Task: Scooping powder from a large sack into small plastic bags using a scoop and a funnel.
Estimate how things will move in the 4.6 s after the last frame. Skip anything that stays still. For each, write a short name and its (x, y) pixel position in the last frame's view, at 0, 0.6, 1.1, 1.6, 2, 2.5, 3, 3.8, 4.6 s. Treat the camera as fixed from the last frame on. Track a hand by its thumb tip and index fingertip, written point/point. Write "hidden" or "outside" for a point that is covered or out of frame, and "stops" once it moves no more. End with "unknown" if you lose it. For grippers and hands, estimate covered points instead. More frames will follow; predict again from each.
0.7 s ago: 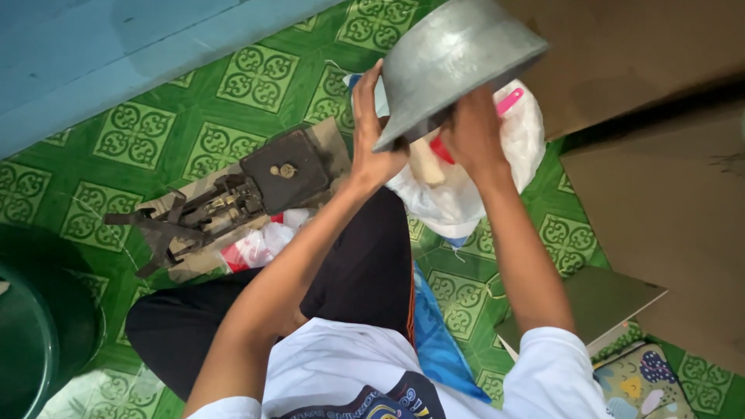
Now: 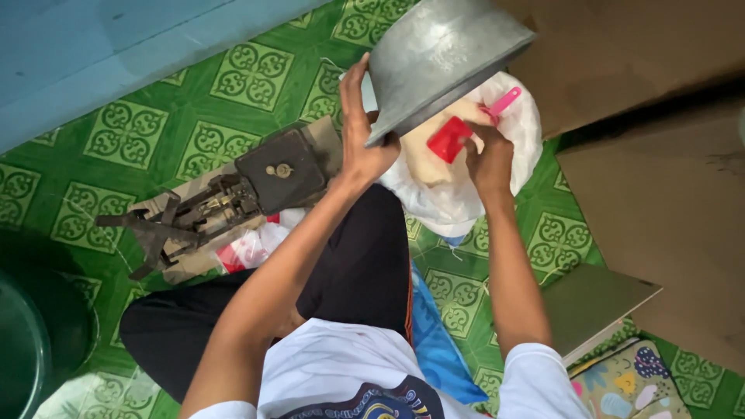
gray metal scale pan with spout: (442, 61) (437, 59) (432, 60) (446, 60) (453, 57) (463, 56) (457, 50) (442, 46) (437, 53)
left hand: (391, 122)/(366, 55) (395, 132)/(375, 80) (405, 131)/(376, 75) (398, 139)/(374, 63) (405, 133)/(380, 56) (410, 127)/(384, 48) (407, 120)/(379, 48) (390, 116)/(358, 44) (394, 130)/(372, 92)
right hand: (470, 136)/(469, 124) (470, 94)/(473, 79) (426, 90)/(431, 60) (436, 87)/(442, 70) (443, 106)/(441, 74) (451, 114)/(444, 78) (451, 128)/(434, 114) (458, 146)/(466, 142) (441, 100)/(410, 74)

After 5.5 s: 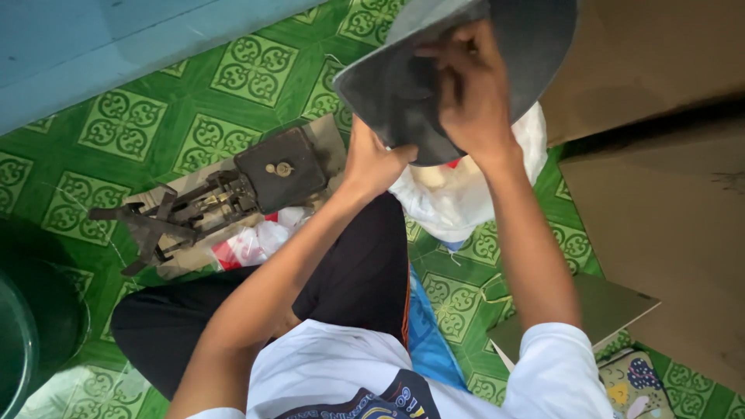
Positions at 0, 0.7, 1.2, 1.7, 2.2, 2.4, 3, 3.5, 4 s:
gray metal scale pan with spout: (460, 64) (466, 56) (470, 52) (450, 53) (412, 54) (382, 61) (228, 149) (116, 209) (133, 226)
left hand: (409, 149)/(390, 107) (407, 135)/(377, 57) (401, 134)/(379, 52) (409, 125)/(363, 50) (369, 124)/(330, 55) (354, 141)/(343, 103) (226, 222)/(210, 202) (137, 275)/(129, 271) (150, 281)/(134, 287)
right hand: (454, 71)/(421, 44) (442, 120)/(419, 104) (462, 116)/(461, 59) (472, 140)/(450, 124) (461, 160)/(464, 152) (480, 152)/(499, 116) (470, 186)/(484, 170) (462, 173)/(472, 157) (449, 168)/(456, 154)

